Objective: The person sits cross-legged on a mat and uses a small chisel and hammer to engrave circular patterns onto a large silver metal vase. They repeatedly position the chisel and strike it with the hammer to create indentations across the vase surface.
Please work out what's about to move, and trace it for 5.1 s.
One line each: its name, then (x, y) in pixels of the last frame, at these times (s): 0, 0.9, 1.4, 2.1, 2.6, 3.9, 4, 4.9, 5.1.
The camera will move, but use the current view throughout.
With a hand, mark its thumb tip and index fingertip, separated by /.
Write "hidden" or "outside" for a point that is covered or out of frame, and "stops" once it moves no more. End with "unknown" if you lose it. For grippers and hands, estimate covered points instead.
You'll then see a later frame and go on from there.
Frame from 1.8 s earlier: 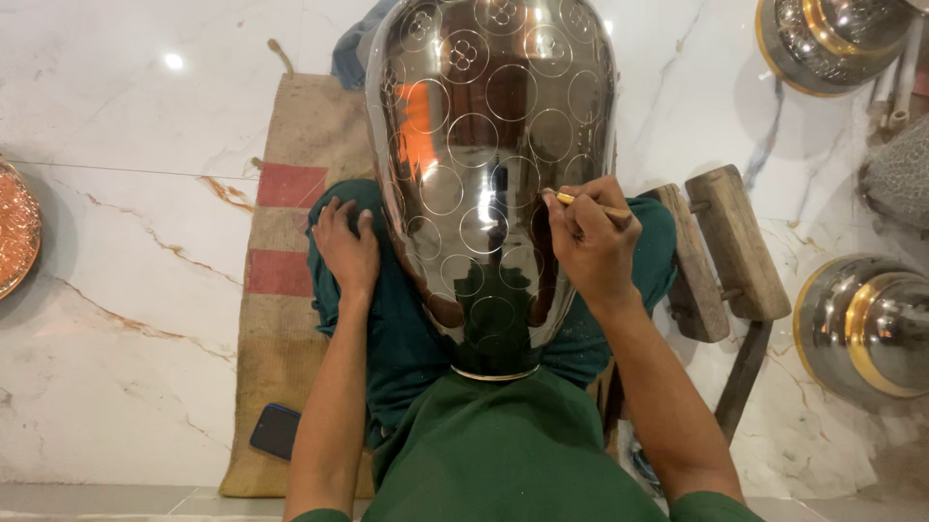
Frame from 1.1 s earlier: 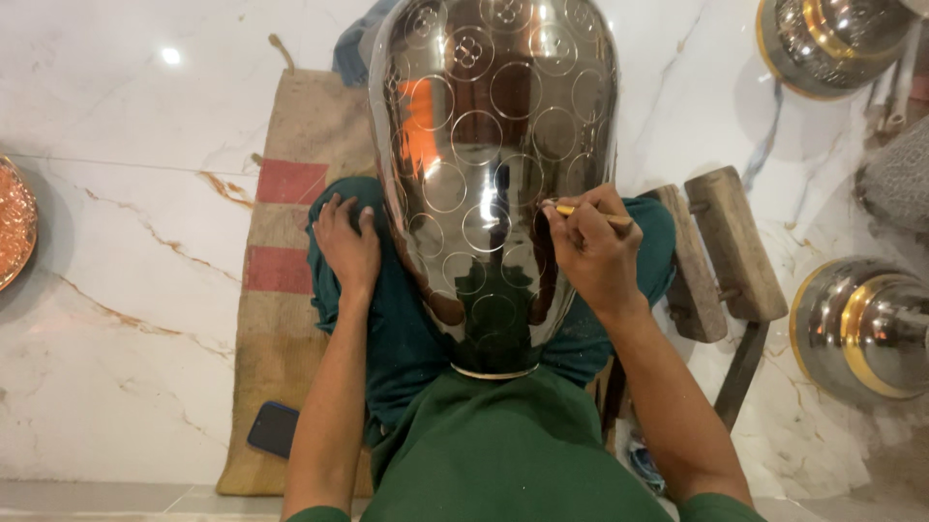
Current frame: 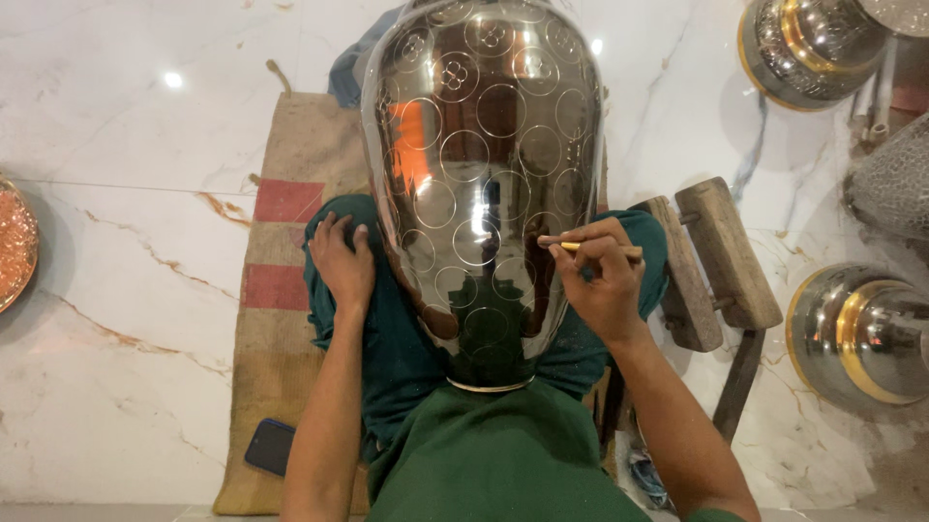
small yellow-handled engraving chisel: (592, 249) (566, 260) (564, 263) (586, 280) (562, 317) (549, 341) (550, 340) (624, 267) (600, 234)
left hand: (362, 228)/(347, 216) (359, 228)/(346, 218) (355, 227)/(342, 217) (354, 229)/(340, 218) (351, 229)/(339, 219) (352, 227)/(339, 216) (351, 228)/(338, 217) (341, 203)/(337, 189) (341, 197)/(399, 201)
right hand: (552, 244)/(575, 256) (529, 257)/(558, 266) (529, 262)/(562, 279) (550, 278)/(569, 279) (526, 296)/(546, 315) (513, 326)/(532, 347) (514, 332)/(531, 347) (623, 257)/(637, 261) (618, 221)/(623, 229)

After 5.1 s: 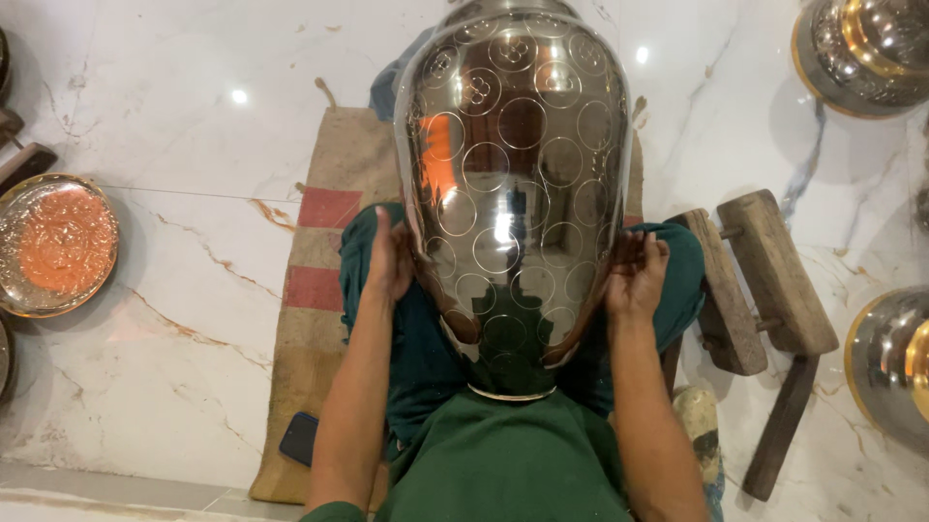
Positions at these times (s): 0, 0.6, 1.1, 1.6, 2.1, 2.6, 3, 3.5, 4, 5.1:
small yellow-handled engraving chisel: (636, 246) (647, 250) (659, 253) (604, 230) (608, 227) (605, 237) (603, 242) (599, 255) (598, 283) (599, 294)
left hand: (379, 205)/(434, 210) (389, 199)/(422, 198) (374, 207)/(362, 196) (395, 234)/(376, 216) (394, 233)/(366, 214) (393, 233)/(367, 215) stops
right hand: (656, 234)/(661, 242) (646, 232)/(646, 237) (651, 243)/(665, 250) (566, 220)/(580, 222) (568, 218)/(589, 239) (565, 224)/(589, 253) (562, 234)/(588, 261) (564, 254)/(585, 271) (560, 284)/(577, 291) (560, 294)/(587, 308)

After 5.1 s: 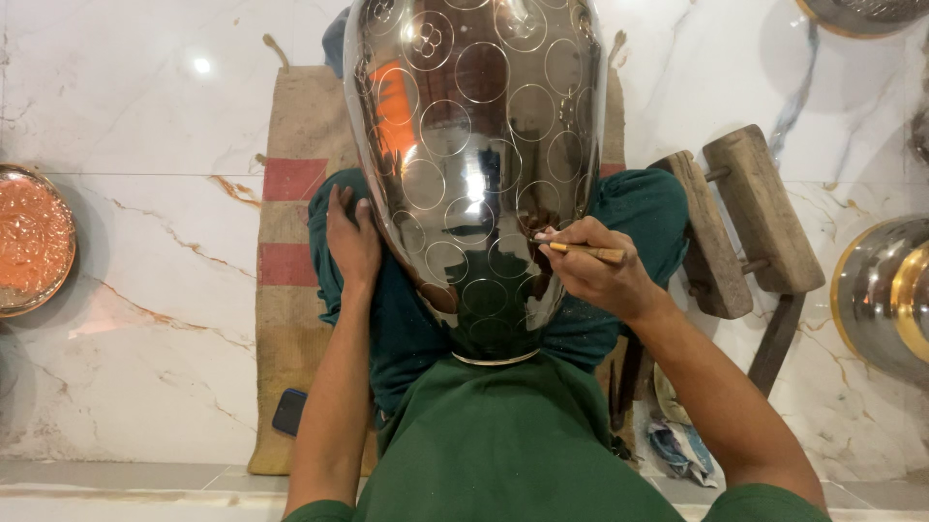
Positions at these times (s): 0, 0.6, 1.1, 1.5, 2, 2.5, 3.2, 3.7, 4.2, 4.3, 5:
large silver metal vase: (476, 139) (476, 139) (476, 139) (476, 139) (476, 139) (476, 139) (487, 142) (490, 150) (491, 156) (479, 149) (479, 149)
small yellow-handled engraving chisel: (581, 249) (585, 288) (573, 293) (578, 297) (573, 305) (571, 310) (623, 216) (624, 220) (632, 225) (634, 226) (582, 185)
left hand: (362, 203)/(334, 185) (359, 205)/(331, 187) (360, 203)/(333, 186) (365, 202)/(338, 185) (367, 202)/(342, 185) (368, 201)/(342, 184) (360, 198)/(407, 190) (380, 185)/(405, 190) (349, 203)/(351, 189) (345, 198)/(331, 183) (368, 206)/(336, 190)
right hand: (542, 252)/(570, 264) (548, 281)/(566, 288) (536, 274)/(552, 290) (540, 276)/(558, 301) (537, 287)/(556, 309) (535, 300)/(550, 318) (647, 195)/(646, 199) (655, 198)/(640, 197) (643, 196)/(647, 198) (629, 220)/(640, 222) (540, 182)/(561, 194)

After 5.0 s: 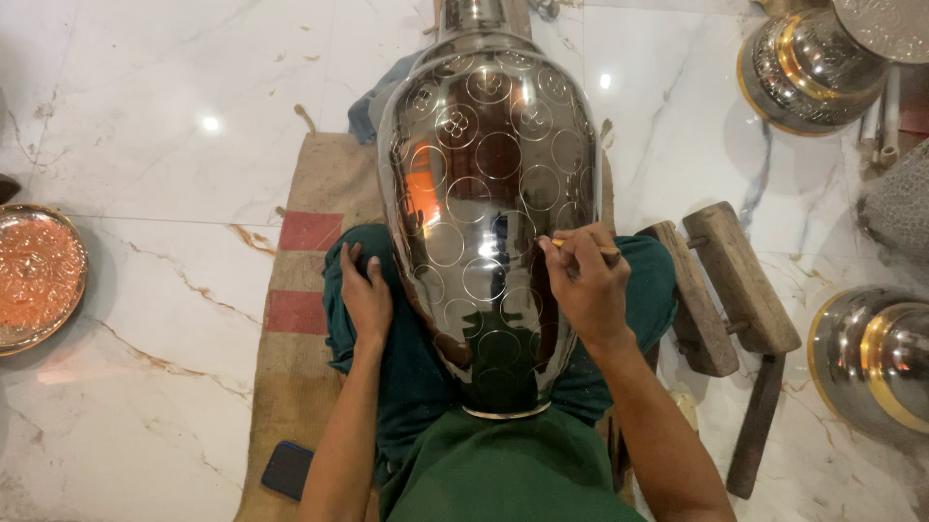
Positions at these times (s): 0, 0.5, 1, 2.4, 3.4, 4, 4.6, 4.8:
small yellow-handled engraving chisel: (581, 246) (583, 253) (578, 257) (587, 289) (577, 298) (571, 298) (607, 306) (583, 344)
right hand: (543, 242)/(562, 253) (545, 245)/(570, 266) (539, 250)/(564, 268) (546, 285)/(572, 297) (541, 301)/(564, 307) (539, 304)/(564, 310) (567, 307)/(588, 315) (549, 333)/(565, 342)

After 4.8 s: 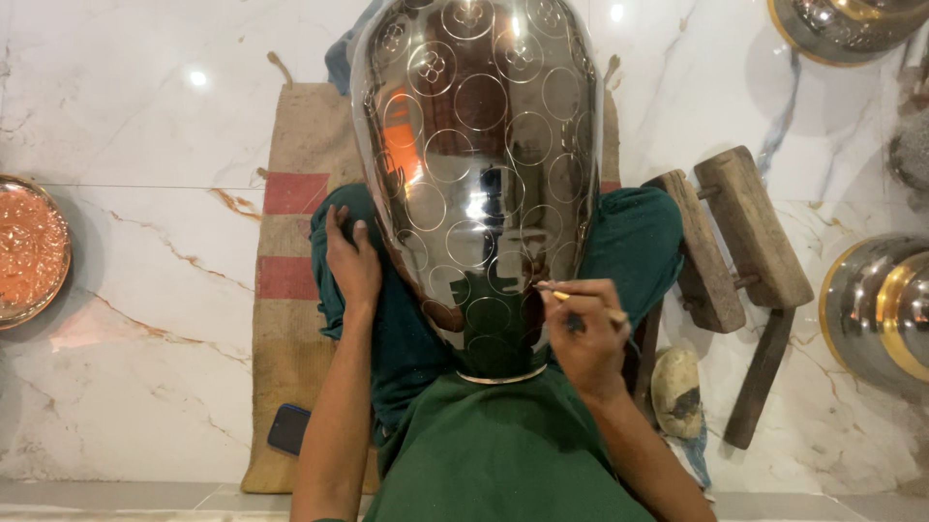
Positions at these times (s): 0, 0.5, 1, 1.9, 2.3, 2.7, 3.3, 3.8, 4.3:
small yellow-handled engraving chisel: (582, 304) (579, 306) (579, 316) (578, 320) (676, 256) (608, 245) (606, 243) (617, 236) (635, 224)
left hand: (359, 223)/(331, 206) (362, 224)/(332, 206) (363, 223)/(335, 205) (361, 223)/(334, 206) (339, 247)/(338, 234) (348, 227)/(381, 221) (369, 196)/(405, 198) (375, 217)/(408, 231) (363, 247)/(340, 231)
right hand: (546, 294)/(563, 303) (542, 288)/(560, 308) (543, 297)/(563, 320) (543, 313)/(562, 325) (667, 253)/(685, 253) (637, 226)/(627, 227) (632, 225)/(628, 228) (622, 226)/(623, 225) (599, 219)/(613, 222)

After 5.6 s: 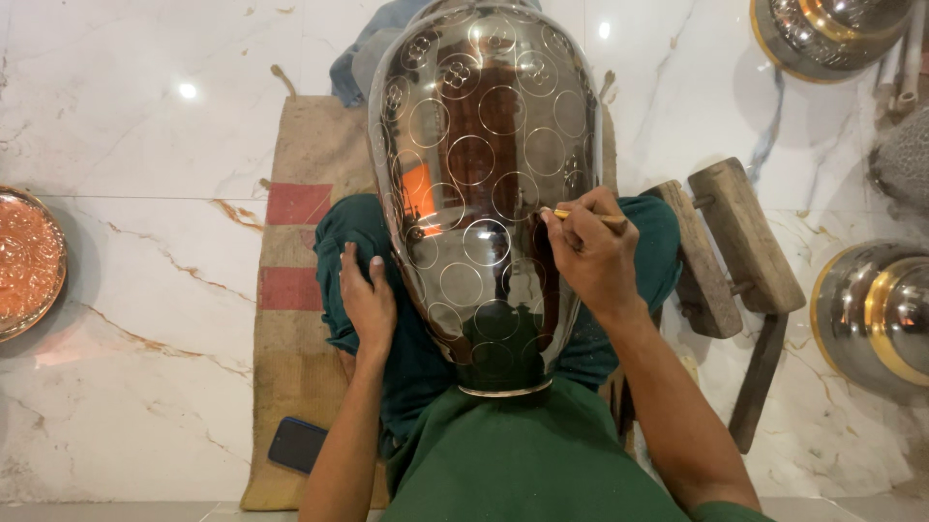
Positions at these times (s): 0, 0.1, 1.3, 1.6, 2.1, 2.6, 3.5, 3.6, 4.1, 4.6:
small yellow-handled engraving chisel: (585, 216) (585, 211) (580, 239) (578, 247) (575, 257) (583, 268) (583, 306) (585, 305) (582, 323) (579, 330)
right hand: (544, 209)/(568, 227) (546, 205)/(572, 227) (543, 239)/(567, 250) (542, 254)/(565, 261) (539, 263)/(573, 270) (548, 271)/(569, 274) (547, 295)/(564, 303) (546, 294)/(568, 313) (545, 305)/(567, 333) (544, 315)/(564, 338)

